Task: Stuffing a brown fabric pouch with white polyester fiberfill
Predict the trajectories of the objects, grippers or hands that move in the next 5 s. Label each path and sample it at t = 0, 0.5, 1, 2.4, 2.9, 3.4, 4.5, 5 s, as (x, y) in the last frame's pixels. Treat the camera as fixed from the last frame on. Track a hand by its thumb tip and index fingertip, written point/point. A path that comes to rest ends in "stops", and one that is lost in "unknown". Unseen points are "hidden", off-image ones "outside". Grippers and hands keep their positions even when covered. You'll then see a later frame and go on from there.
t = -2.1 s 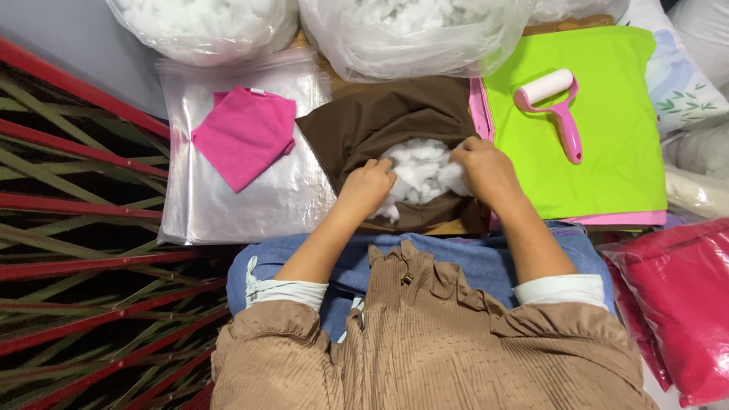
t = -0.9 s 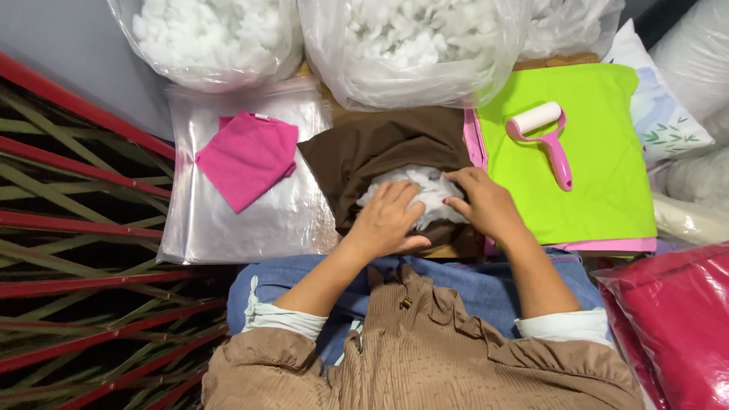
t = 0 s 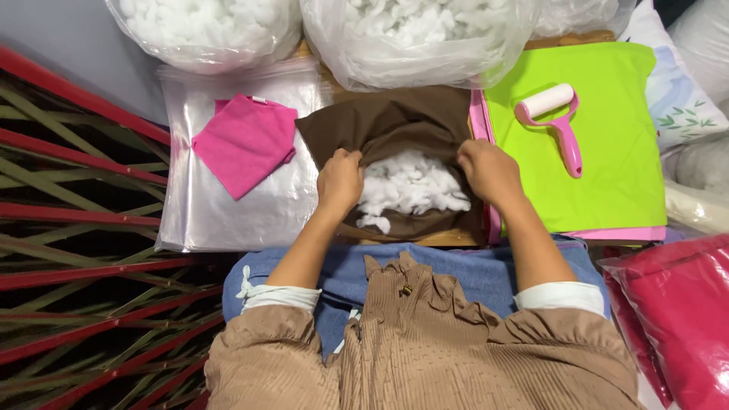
brown fabric pouch: (396, 154) (422, 149) (404, 152) (413, 161) (413, 157) (407, 138) stops
mass of white fiberfill: (410, 188) (408, 172) (401, 183) (411, 184) (420, 187) stops
tuft of white fiberfill: hidden hidden hidden hidden hidden hidden (441, 1) (415, 113)
left hand: (360, 170)/(358, 162) (360, 142)/(354, 110) (343, 166)/(348, 131) (385, 209)/(387, 203) (417, 160)/(424, 156) (397, 172)/(403, 145) (422, 2)/(426, 3) (401, 109)/(405, 105)
right hand: (459, 161)/(462, 158) (514, 141)/(529, 107) (458, 149)/(459, 113) (426, 202)/(425, 200) (445, 172)/(445, 141) (428, 198)/(429, 149) (452, 7)/(455, 2) (439, 113)/(433, 102)

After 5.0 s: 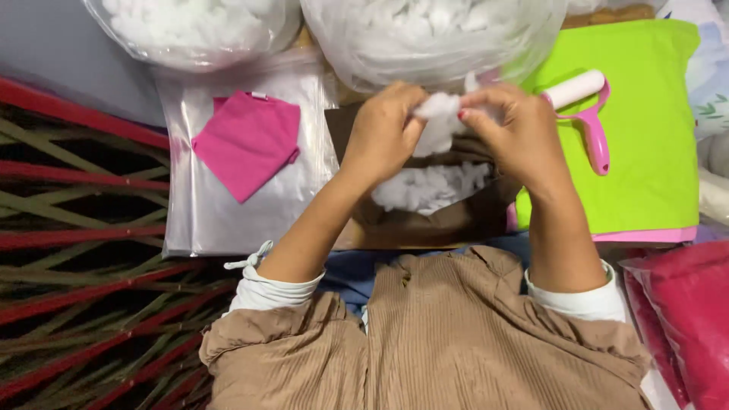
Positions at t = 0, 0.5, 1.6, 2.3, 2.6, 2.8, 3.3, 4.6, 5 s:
brown fabric pouch: (427, 182) (427, 182) (427, 182) (427, 182) (427, 182) (427, 182) (427, 182) (434, 164) (434, 168)
mass of white fiberfill: (431, 188) (431, 188) (430, 170) (436, 170) (426, 178) (427, 173) (427, 171) (438, 172) (438, 172)
tuft of white fiberfill: (439, 120) (431, 175) hidden hidden hidden hidden hidden hidden hidden
left hand: (423, 116)/(427, 111) (426, 190)/(428, 151) (405, 177)/(413, 127) (410, 165)/(409, 146) (413, 177)/(420, 170) (408, 167)/(406, 158) (401, 169)/(405, 163) (379, 172)/(375, 147) (391, 163)/(393, 156)
right hand: (466, 119)/(460, 106) (448, 189)/(433, 164) (436, 191)/(439, 133) (469, 186)/(474, 143) (444, 185)/(439, 168) (449, 182)/(446, 165) (445, 183)/(447, 177) (497, 175)/(506, 154) (519, 152)/(527, 129)

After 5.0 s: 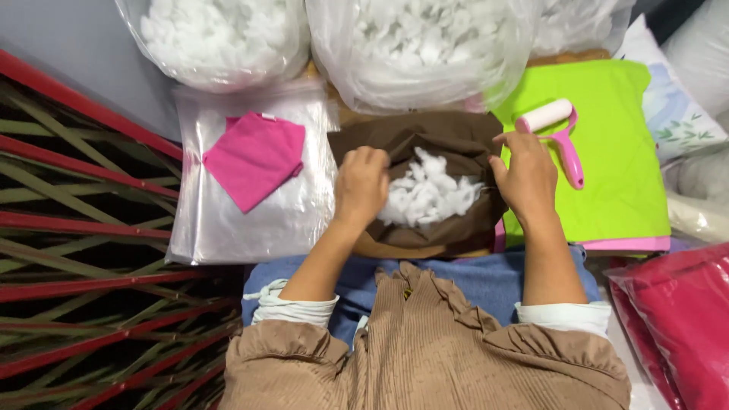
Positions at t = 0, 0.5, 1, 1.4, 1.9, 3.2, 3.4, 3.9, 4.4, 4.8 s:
brown fabric pouch: (419, 179) (414, 174) (419, 160) stops
mass of white fiberfill: (427, 194) (427, 194) (427, 194) (427, 194) (427, 194) (426, 183) (419, 180) (428, 174) (425, 181) (430, 180)
tuft of white fiberfill: hidden hidden hidden (425, 9) (433, 29) (426, 162) hidden hidden hidden hidden
left hand: (381, 175)/(382, 168) (374, 195)/(377, 185) (410, 131)/(409, 118) (419, 33)/(414, 11) (399, 42)/(415, 20) (397, 171)/(403, 171) (402, 174)/(407, 173) (404, 187)/(406, 174) (413, 176)/(414, 158) (417, 188)/(413, 183)
right hand: (494, 163)/(497, 142) (468, 188)/(468, 178) (457, 129)/(452, 116) (431, 21)/outside (452, 29)/(449, 19) (451, 176)/(448, 154) (432, 180)/(430, 150) (451, 159)/(452, 148) (432, 180)/(434, 171) (451, 179)/(452, 149)

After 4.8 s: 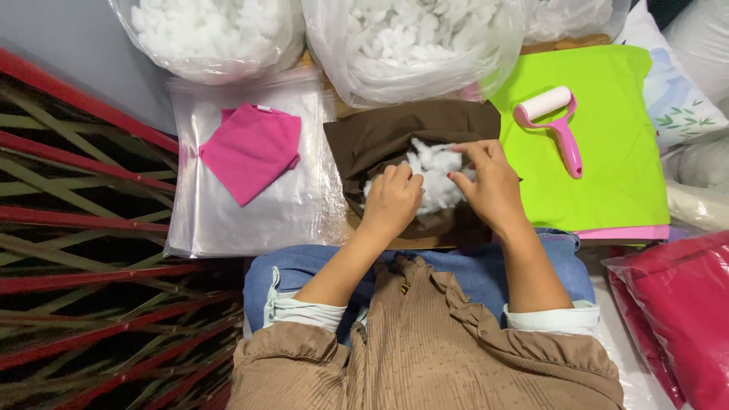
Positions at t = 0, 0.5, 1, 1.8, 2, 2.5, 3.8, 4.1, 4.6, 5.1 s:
mass of white fiberfill: (433, 180) (428, 177) (423, 180) (431, 174) (425, 173) (432, 167) (413, 175) (411, 182) (427, 175) (419, 185)
tuft of white fiberfill: hidden hidden hidden hidden hidden (433, 28) (411, 157) hidden hidden hidden
left hand: (420, 189)/(415, 184) (438, 197)/(427, 170) (400, 189)/(393, 179) (413, 196)/(416, 174) (412, 197)/(412, 179) (411, 38)/(417, 22) (389, 179)/(387, 169) (389, 159)/(403, 144) (390, 165)/(392, 155) (407, 199)/(406, 166)
right hand: (453, 180)/(455, 150) (447, 184)/(441, 159) (448, 181)/(448, 155) (455, 189)/(452, 166) (441, 192)/(437, 163) (452, 42)/(450, 17) (429, 171)/(428, 145) (416, 179)/(409, 169) (468, 161)/(461, 145) (425, 198)/(422, 161)

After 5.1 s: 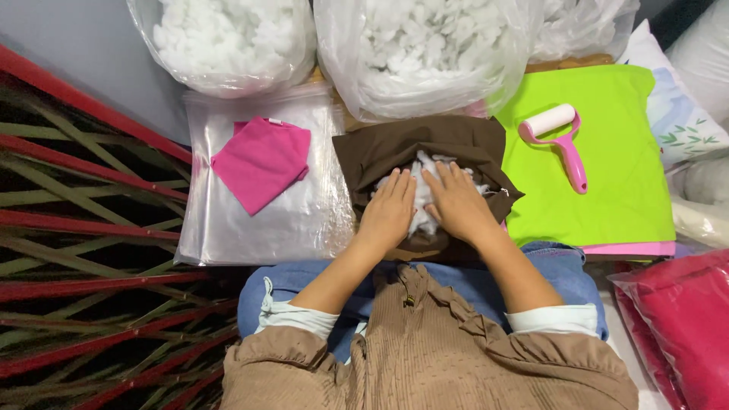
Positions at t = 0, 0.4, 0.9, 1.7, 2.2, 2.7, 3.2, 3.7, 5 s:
mass of white fiberfill: (424, 196) (431, 194) (431, 194) (428, 192) (430, 187) (437, 183) (427, 185) (435, 184) (420, 187)
tuft of white fiberfill: hidden hidden (427, 57) (427, 169) hidden hidden hidden hidden hidden
left hand: (413, 209)/(412, 177) (413, 148)/(413, 129) (409, 56)/(411, 58) (406, 186)/(410, 178) (420, 195)/(416, 157) (408, 188)/(408, 161) (402, 215)/(396, 179) (428, 196)/(431, 162) (396, 196)/(399, 159)
right hand: (430, 209)/(428, 172) (449, 156)/(445, 124) (443, 64)/(436, 61) (454, 177)/(451, 169) (443, 196)/(432, 175) (462, 176)/(458, 146) (420, 192)/(407, 179) (454, 200)/(450, 173) (456, 192)/(456, 163)

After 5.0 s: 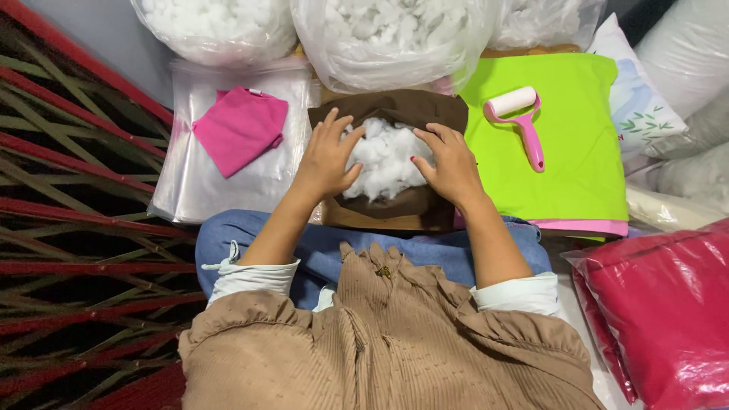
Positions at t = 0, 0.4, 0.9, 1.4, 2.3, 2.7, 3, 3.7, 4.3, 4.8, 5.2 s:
brown fabric pouch: (390, 154) (390, 154) (390, 154) (392, 139) (408, 123) (412, 125) (404, 90) (398, 127) (384, 126) (382, 137) (382, 137)
mass of white fiberfill: (385, 159) (380, 158) (393, 148) (396, 151) (399, 113) (398, 118) (376, 84) hidden hidden hidden hidden
left hand: (360, 165)/(363, 128) (364, 164)/(374, 144) (396, 156)/(391, 115) (355, 138)/(347, 116) (342, 113)/(336, 101) (323, 132)/(321, 127) (288, 79)/(276, 78) (291, 99)/(317, 80) (308, 173)/(320, 156) (368, 135)/(355, 113) (375, 134)/(369, 128)
right hand: (416, 162)/(416, 133) (390, 175)/(393, 141) (405, 162)/(404, 134) (464, 140)/(466, 121) (503, 93)/(512, 97) (505, 99)/(506, 92) (538, 72)/(547, 72) (530, 83)/(536, 74) (480, 144)/(487, 140) (413, 134)/(418, 114) (398, 134)/(404, 127)

